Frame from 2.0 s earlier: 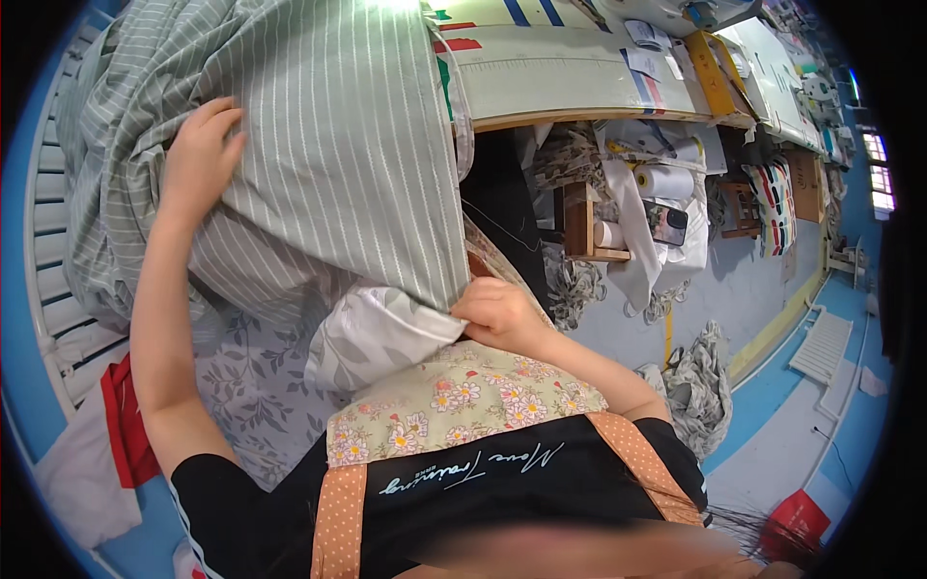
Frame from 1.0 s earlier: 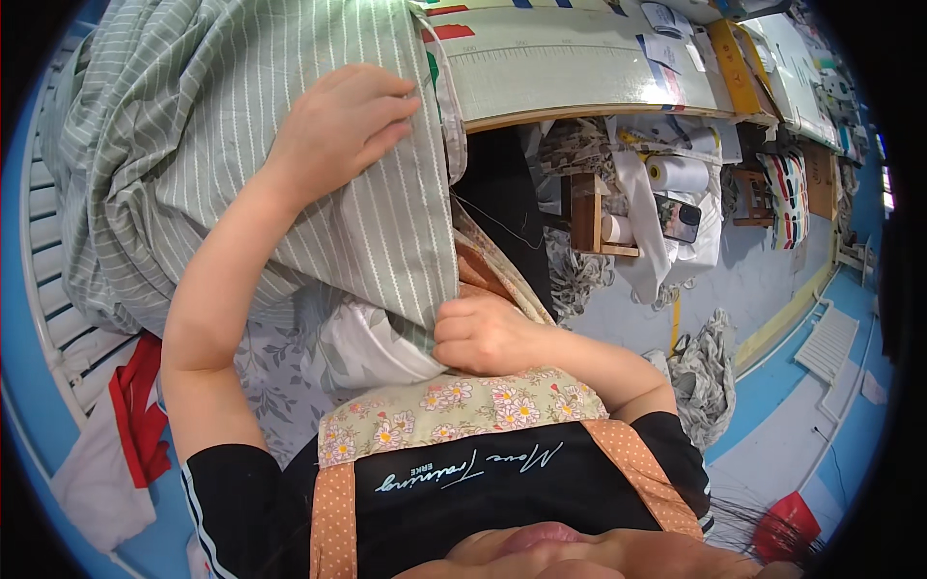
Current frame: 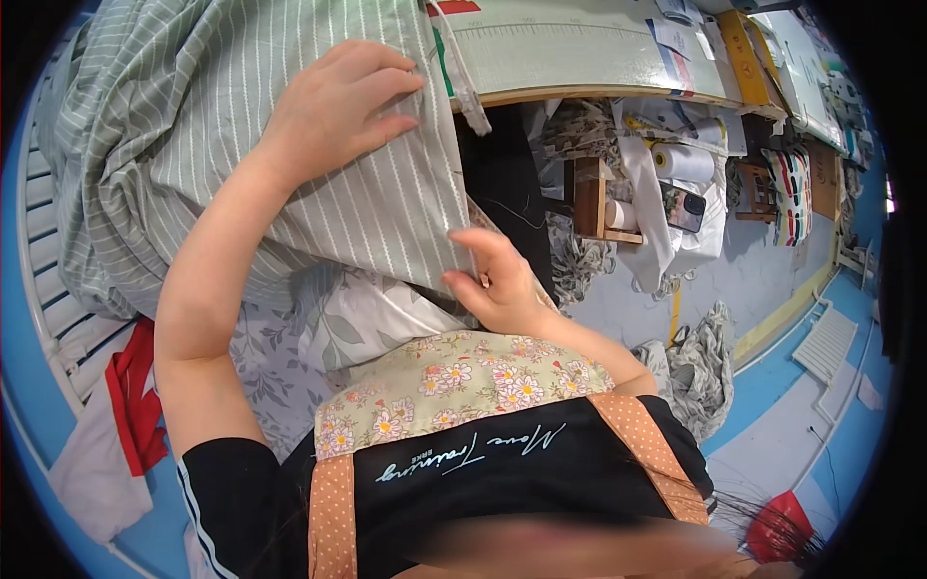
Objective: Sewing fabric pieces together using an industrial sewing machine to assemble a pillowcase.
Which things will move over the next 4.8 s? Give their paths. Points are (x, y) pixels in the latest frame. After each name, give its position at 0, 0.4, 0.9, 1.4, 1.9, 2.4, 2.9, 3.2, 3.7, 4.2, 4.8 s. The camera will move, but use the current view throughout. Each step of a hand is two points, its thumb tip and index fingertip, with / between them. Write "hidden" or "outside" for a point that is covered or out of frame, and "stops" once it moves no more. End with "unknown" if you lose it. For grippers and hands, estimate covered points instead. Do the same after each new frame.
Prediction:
grey-green striped fabric with leaf-print layer: (261, 152) (259, 159) (232, 166) (204, 173) (247, 156) (254, 158) (270, 149) (262, 136) (276, 130) (281, 137) (287, 150)
narrow white fabric strip: (461, 75) (461, 75) (461, 75) (538, 21) stops
left hand: (401, 118)/(411, 84) (437, 249)/(415, 211) (387, 278)/(369, 294) (297, 321)/(279, 335) (419, 308)/(416, 300) (422, 266)/(416, 251) (394, 36)/outside (397, 10)/outside (395, 4)/outside (406, 4)/outside (391, 24)/(401, 14)
right hand: (444, 272)/(448, 232) (441, 326)/(435, 322) (477, 213)/(463, 204) (643, 81)/(643, 62) (366, 223)/(362, 203) (453, 268)/(435, 264) (454, 260)/(438, 256) (453, 255)/(435, 249) (452, 257)/(437, 254) (453, 255)/(438, 251) (452, 269)/(441, 266)

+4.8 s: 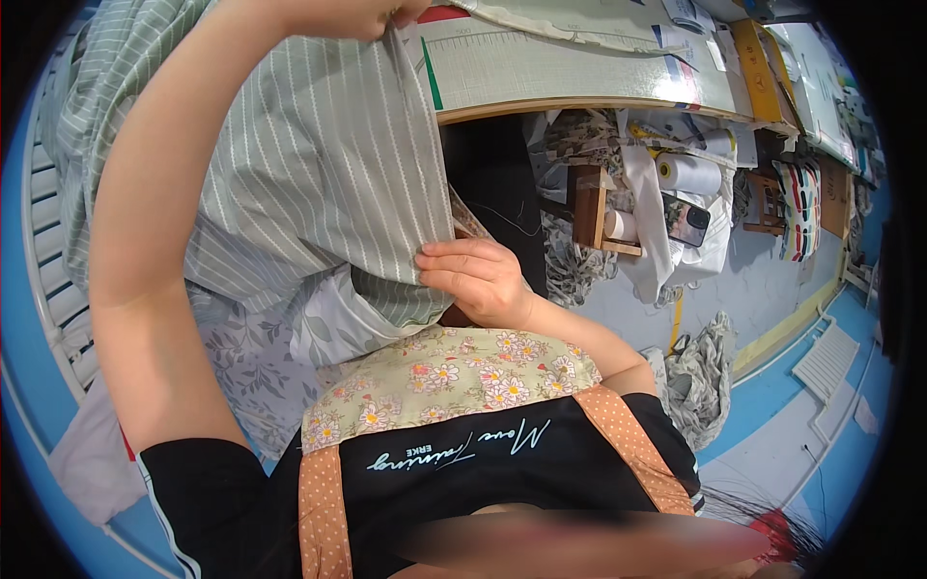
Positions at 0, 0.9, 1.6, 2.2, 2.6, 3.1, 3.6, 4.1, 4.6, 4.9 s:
grey-green striped fabric with leaf-print layer: (275, 159) (251, 166) (239, 190) (242, 204) (243, 207) (252, 197) (251, 205) (253, 214) (254, 199) (233, 191)
narrow white fabric strip: (558, 32) (558, 32) (424, 83) (392, 139) (409, 107) stops
left hand: (382, 28)/(393, 16) (414, 272)/(408, 252) (408, 250)/(407, 226) (417, 252)/(418, 224) (415, 244)/(413, 218) (421, 256)/(426, 230) (404, 259)/(403, 241) (394, 247)/(397, 234) (427, 259)/(431, 219) (408, 242)/(411, 203)
right hand: (440, 278)/(428, 276) (507, 186)/(505, 164) (495, 170)/(492, 156) (462, 228)/(446, 220) (471, 215)/(441, 187) (424, 196)/(429, 179) (437, 200)/(433, 176) (477, 206)/(436, 200) (457, 214)/(440, 208) (437, 232)/(430, 220)

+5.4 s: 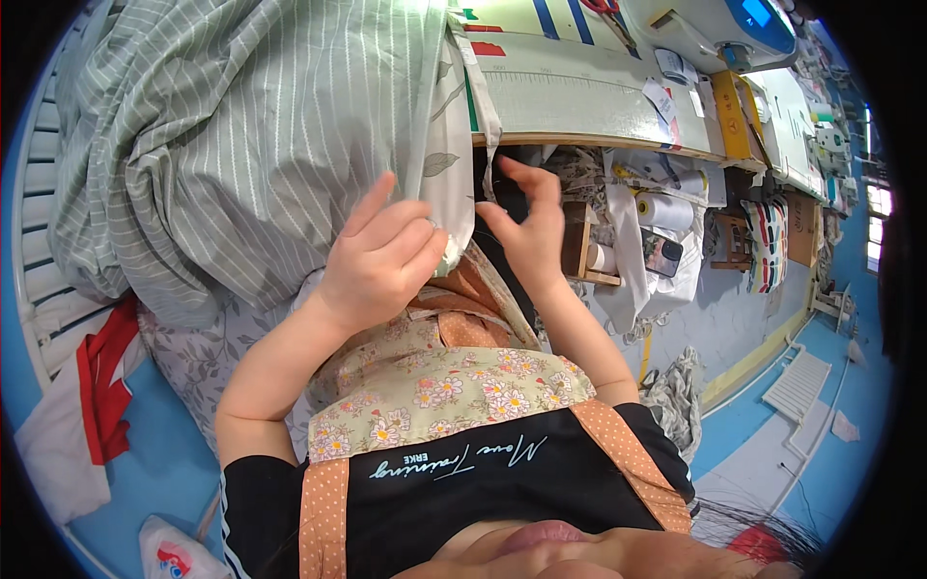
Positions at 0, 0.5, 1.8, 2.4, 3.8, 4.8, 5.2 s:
narrow white fabric strip: (485, 109) (501, 121) (452, 143) (452, 141) (454, 125) stops
left hand: (425, 250)/(437, 234) (434, 256)/(441, 241) (434, 261)/(450, 249) (446, 266)/(450, 252) (409, 228)/(436, 184) (382, 167)/(393, 128) (394, 135)/(368, 89)
right hand: (501, 183)/(505, 177) (532, 213)/(536, 206) (469, 244)/(468, 229) (465, 240)/(459, 228) (460, 247)/(457, 238) (468, 244)/(463, 238) (469, 244)/(461, 236)

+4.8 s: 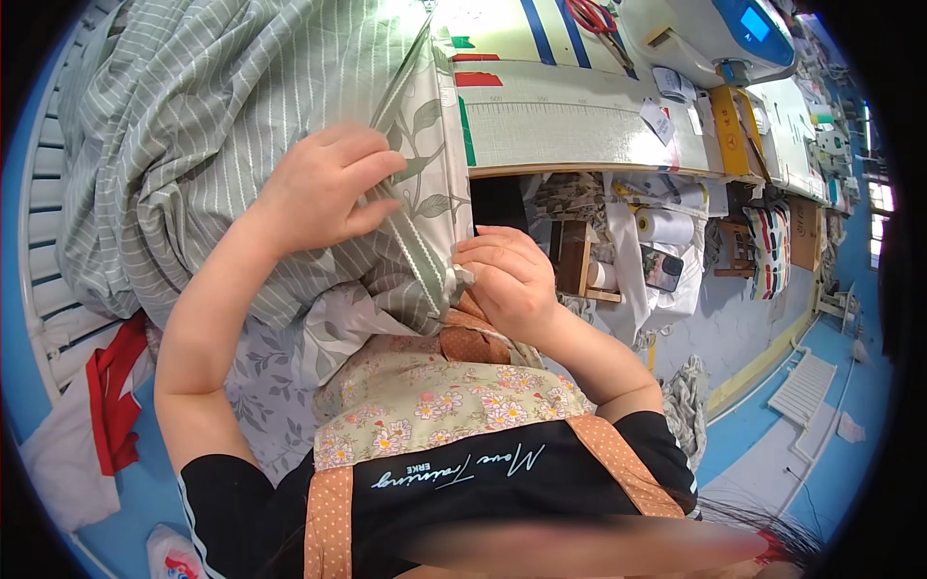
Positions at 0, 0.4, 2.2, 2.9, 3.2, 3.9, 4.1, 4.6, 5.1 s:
grey-green striped fabric with leaf-print layer: (253, 174) (253, 181) (270, 193) (269, 196) (261, 192) (267, 194) (265, 196) (265, 200) (269, 204)
narrow white fabric strip: (458, 159) (455, 164) (453, 167) (455, 171) (456, 172) (456, 171) (460, 171) (457, 191) (477, 186)
left hand: (384, 201)/(393, 164) (395, 169)/(368, 122) (408, 254)/(400, 221) (450, 282)/(449, 256) (428, 259)/(438, 245) (432, 262)/(439, 252) (433, 268)/(440, 256) (437, 283)/(445, 262) (439, 281)/(450, 262)
right hand: (468, 273)/(463, 268) (469, 273)/(461, 267) (461, 272)/(455, 266) (462, 277)/(458, 266) (466, 274)/(458, 266) (463, 275)/(455, 263) (463, 273)/(455, 262) (483, 264)/(481, 252) (500, 257)/(502, 252)

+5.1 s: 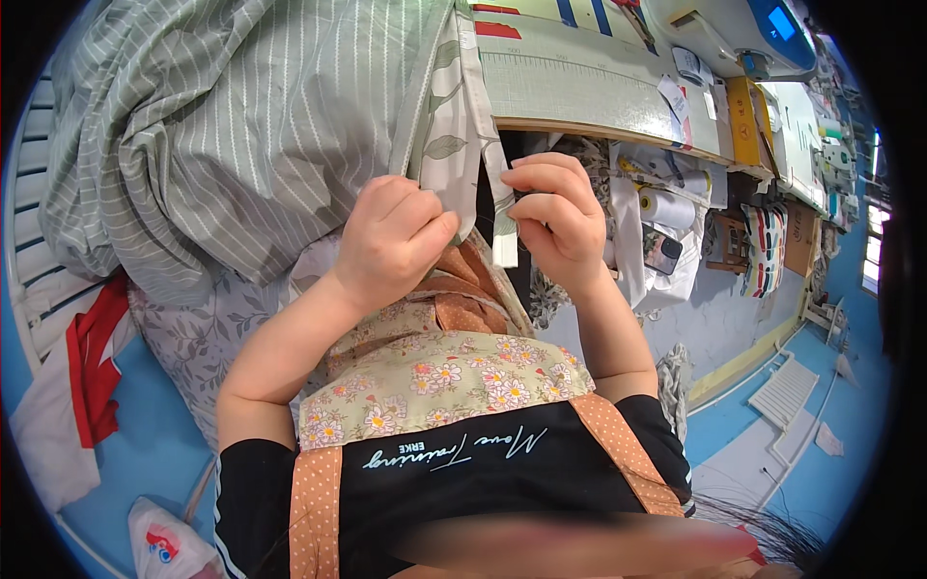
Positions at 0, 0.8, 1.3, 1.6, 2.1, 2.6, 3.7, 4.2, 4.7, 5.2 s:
grey-green striped fabric with leaf-print layer: (261, 145) (258, 141) (259, 147) (261, 150) (265, 143) (259, 118) (262, 99) (263, 91) (263, 112) (257, 101)
narrow white fabric strip: (488, 138) (472, 138) (472, 134) (470, 137) (468, 129) (469, 121) (460, 121) (464, 164) (468, 258) (459, 282)
left hand: (439, 237)/(453, 216) (460, 232)/(463, 218) (458, 246)/(460, 235) (460, 251)/(463, 238) (453, 246)/(457, 230) (429, 220)/(416, 187) (403, 186)/(411, 177) (429, 176)/(449, 144) (429, 159)/(465, 119) (437, 99)/(457, 58)
right hand: (507, 215)/(511, 208) (474, 212)/(471, 198) (476, 215)/(471, 197) (474, 219)/(466, 202) (468, 233)/(458, 212) (459, 233)/(458, 212) (447, 236)/(454, 219) (451, 241)/(453, 224) (462, 244)/(457, 230) (461, 250)/(452, 232)

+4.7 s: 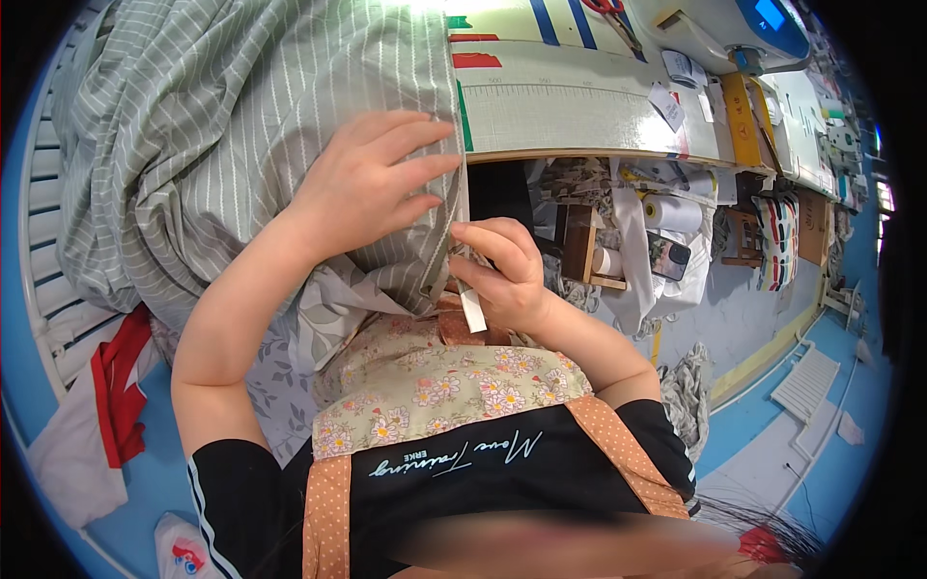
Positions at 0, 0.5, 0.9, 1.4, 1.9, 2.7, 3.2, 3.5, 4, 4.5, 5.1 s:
grey-green striped fabric with leaf-print layer: (261, 166) (253, 156) (275, 151) (287, 167) (263, 204) (263, 211) (261, 180) (243, 151) (254, 132) (253, 130) (259, 120)
narrow white fabric strip: (466, 289) (459, 313) (469, 317) (478, 309) (477, 309) (470, 310) (469, 317) (462, 314) (468, 321) (471, 326) (476, 328)
left hand: (422, 198)/(450, 158) (424, 138)/(439, 95) (272, 98)/(251, 72) (330, 173)/(316, 163) (403, 325)/(391, 317) (423, 357)/(419, 340) (247, 186)/(237, 175) (355, 116)/(364, 80) (401, 102)/(417, 59) (425, 77)/(427, 27) (427, 61)/(428, 16)

